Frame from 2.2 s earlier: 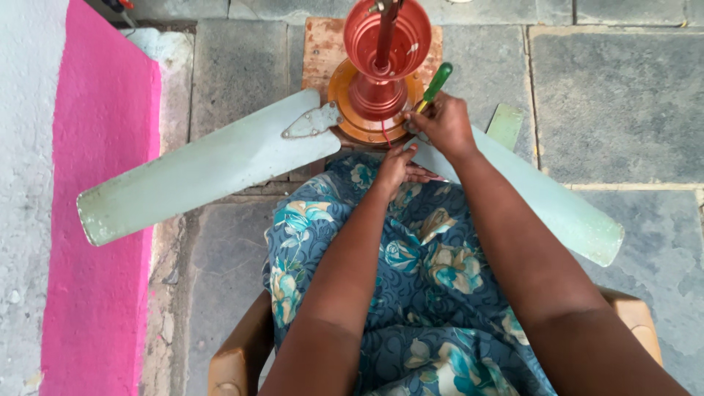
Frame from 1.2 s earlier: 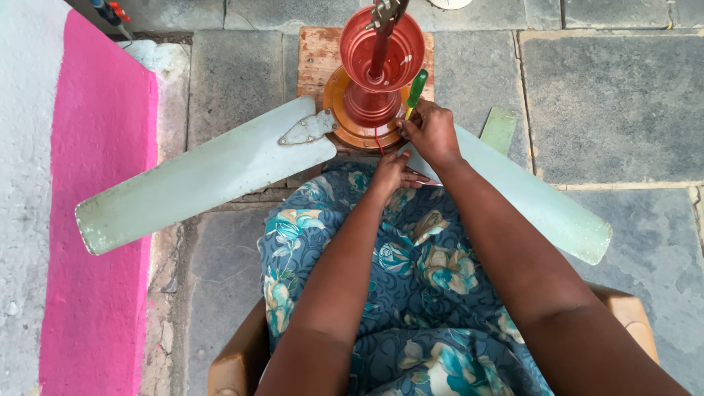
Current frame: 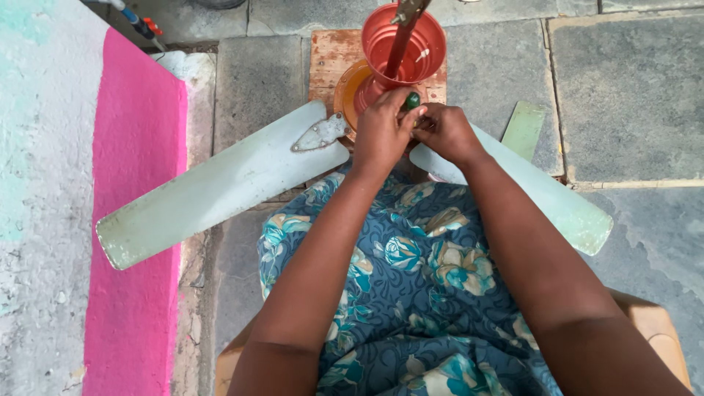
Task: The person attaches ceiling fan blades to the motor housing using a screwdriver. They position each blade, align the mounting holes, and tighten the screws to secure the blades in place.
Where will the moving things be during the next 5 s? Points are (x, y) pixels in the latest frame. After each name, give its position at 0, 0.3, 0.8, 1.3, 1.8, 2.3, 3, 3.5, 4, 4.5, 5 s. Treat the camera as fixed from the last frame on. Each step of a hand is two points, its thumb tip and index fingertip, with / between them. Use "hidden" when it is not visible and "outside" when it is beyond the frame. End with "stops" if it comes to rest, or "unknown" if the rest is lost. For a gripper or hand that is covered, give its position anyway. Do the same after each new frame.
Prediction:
green-handled screwdriver: (411, 103) (410, 106) (407, 105) (390, 102) (398, 93) (405, 88) (430, 93) (430, 86) (409, 96) (420, 90) (422, 88)
pale green fan blade: (526, 184) (526, 184) (526, 184) (536, 169) (540, 138) (534, 159) (531, 156) (560, 152) stops
left hand: (424, 106)/(412, 90) (424, 109)/(418, 95) (420, 110)/(420, 97) (397, 105)/(399, 88) (407, 100)/(406, 73) (415, 98)/(414, 60) (431, 105)/(437, 80) (431, 98)/(430, 74) (435, 96)/(419, 79) (436, 92)/(420, 73) (438, 95)/(431, 75)
right hand: (412, 131)/(413, 119) (418, 129)/(415, 118) (416, 128)/(415, 118) (454, 189)/(471, 109) (453, 173)/(456, 94) (451, 180)/(456, 104) (451, 180)/(457, 104) (458, 178)/(459, 99) (454, 180)/(457, 100) stops

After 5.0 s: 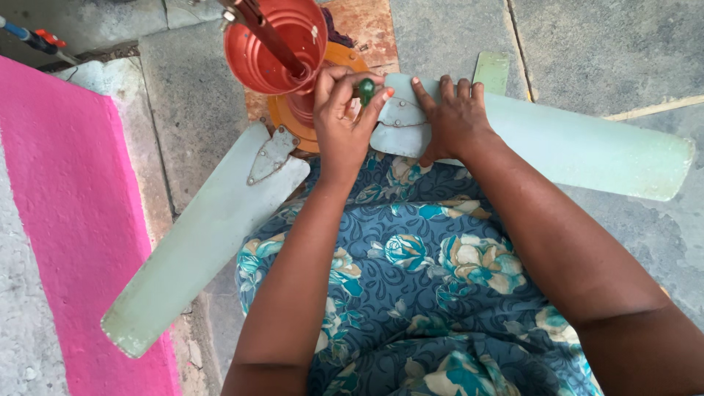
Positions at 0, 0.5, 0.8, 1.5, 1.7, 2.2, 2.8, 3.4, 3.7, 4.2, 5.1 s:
green-handled screwdriver: (365, 91) (364, 94) (363, 82) (364, 91) (359, 80) (356, 83) (360, 83) (361, 82) (365, 87) (371, 96) (413, 209)
left hand: (387, 95)/(372, 73) (385, 96)/(369, 76) (374, 88)/(367, 63) (379, 95)/(361, 79) (367, 91)/(364, 67) (365, 89)/(365, 68) (369, 89)/(366, 65) (372, 88)/(368, 68) (376, 94)/(363, 67) (383, 103)/(370, 78) (408, 217)/(416, 204)

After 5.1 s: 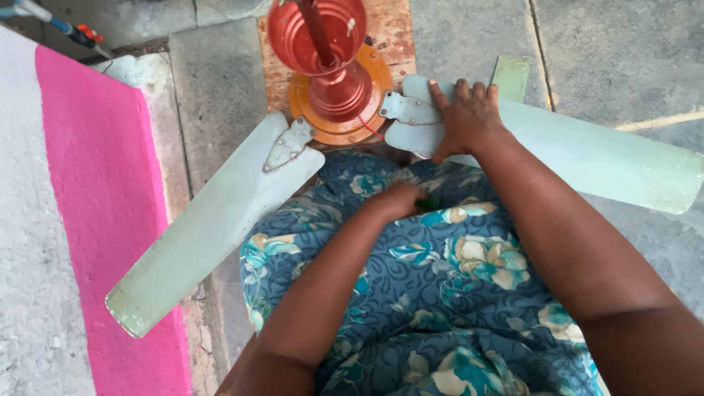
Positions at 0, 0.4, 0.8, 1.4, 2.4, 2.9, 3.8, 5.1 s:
green-handled screwdriver: (425, 204) (355, 94) (355, 85) (367, 87) (360, 88) (376, 93) (365, 87) (362, 97)
screwdriver shaft with yellow sleeve: hidden (373, 114) (371, 100) hidden (375, 104) hidden hidden hidden
left hand: (420, 212)/(428, 200) (362, 94)/(378, 97) (345, 78)/(370, 84) (368, 79)/(379, 77) (375, 88)/(356, 77) (382, 101)/(386, 80) (378, 96)/(368, 74) (372, 107)/(368, 84)

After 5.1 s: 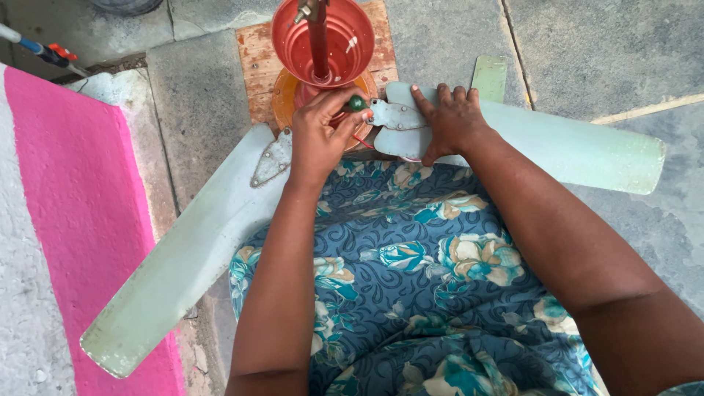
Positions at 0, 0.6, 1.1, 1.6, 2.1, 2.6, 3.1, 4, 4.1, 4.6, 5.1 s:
green-handled screwdriver: (356, 105) (358, 107) (352, 106) (309, 112) (300, 114) (265, 118) (265, 114) (330, 211) (348, 243) (406, 394) outside
screwdriver shaft with yellow sleeve: hidden hidden hidden hidden (331, 193) (331, 193) (348, 212) (423, 301) (445, 358) outside outside
pale green fan blade: (521, 142) (520, 139) (516, 142) (524, 144) (552, 147) (592, 148) stops
ceiling fan motor with red downrod: (324, 106) (321, 105) (322, 106) (329, 110) stops
left hand: (367, 114)/(362, 92) (369, 115)/(364, 97) (363, 114)/(358, 97) (317, 109)/(317, 102) (305, 102)/(310, 107) (269, 110)/(277, 112) (267, 106)/(275, 105) (305, 203)/(324, 186) (322, 236)/(343, 214) outside/(402, 351) outside/(438, 395)
right hand: (432, 170)/(415, 89) (431, 171)/(414, 89) (430, 169)/(414, 90) (429, 175)/(416, 90) (408, 159)/(404, 107) (349, 215)/(332, 208) (331, 209)/(324, 200) (443, 289)/(413, 253) (467, 329)/(445, 293) (558, 395)/(552, 381) outside/(577, 390)

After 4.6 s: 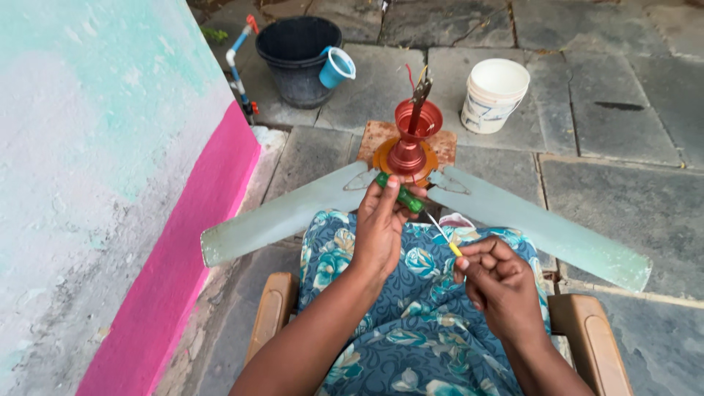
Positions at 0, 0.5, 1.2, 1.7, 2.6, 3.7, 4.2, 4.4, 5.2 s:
green-handled screwdriver: (400, 194) (407, 207) (435, 230) (423, 224) (394, 210) (413, 211) (410, 209) stops
screwdriver shaft with yellow sleeve: (447, 239) (458, 254) (461, 261) (451, 252) hidden hidden hidden hidden hidden
pale green fan blade: (539, 227) (539, 227) (539, 227) (539, 227) (539, 227) (539, 227) (539, 227) (539, 227) (544, 260)
left hand: (391, 180)/(405, 178) (400, 194)/(413, 190) (434, 222)/(439, 218) (431, 232)/(446, 232) (392, 199)/(394, 225) (412, 209)/(416, 226) (408, 209)/(415, 220) (409, 209)/(415, 223) (404, 206)/(408, 225)
right hand: (463, 260)/(462, 254) (470, 277)/(475, 271) (462, 271)/(469, 266) (456, 264)/(455, 255) (549, 288)/(543, 291) (432, 172)/(430, 168) (428, 190)/(427, 182) stops

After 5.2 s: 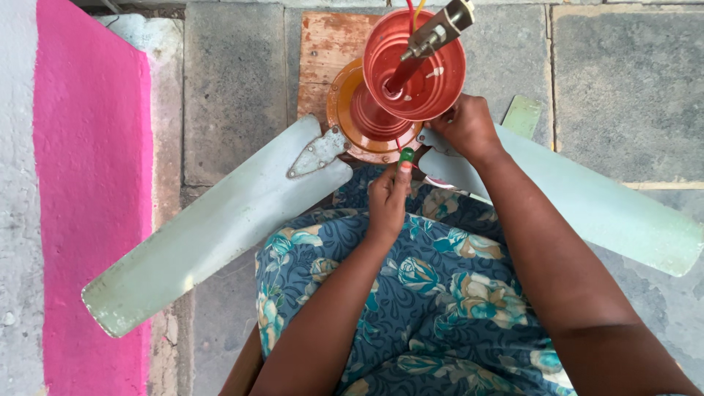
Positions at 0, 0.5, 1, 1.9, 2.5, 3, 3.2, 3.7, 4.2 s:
green-handled screwdriver: (406, 158) (401, 155) (397, 153) (393, 149) (396, 149) (420, 150) (423, 163) stops
pale green fan blade: (572, 194) (568, 195) (563, 194) (569, 197) (569, 199) (563, 198) (563, 196) (559, 191) (556, 193)
left hand: (404, 166)/(408, 187) (398, 161)/(405, 183) (394, 161)/(403, 182) (390, 156)/(399, 179) (394, 156)/(403, 176) (423, 158)/(415, 153) (428, 169)/(419, 139) stops
right hand: (429, 118)/(431, 106) (433, 116)/(434, 92) (431, 123)/(431, 100) (430, 125)/(433, 113) (439, 116)/(438, 89) (430, 118)/(430, 107) (430, 121)/(429, 105) (433, 117)/(432, 99) (428, 117)/(434, 93)

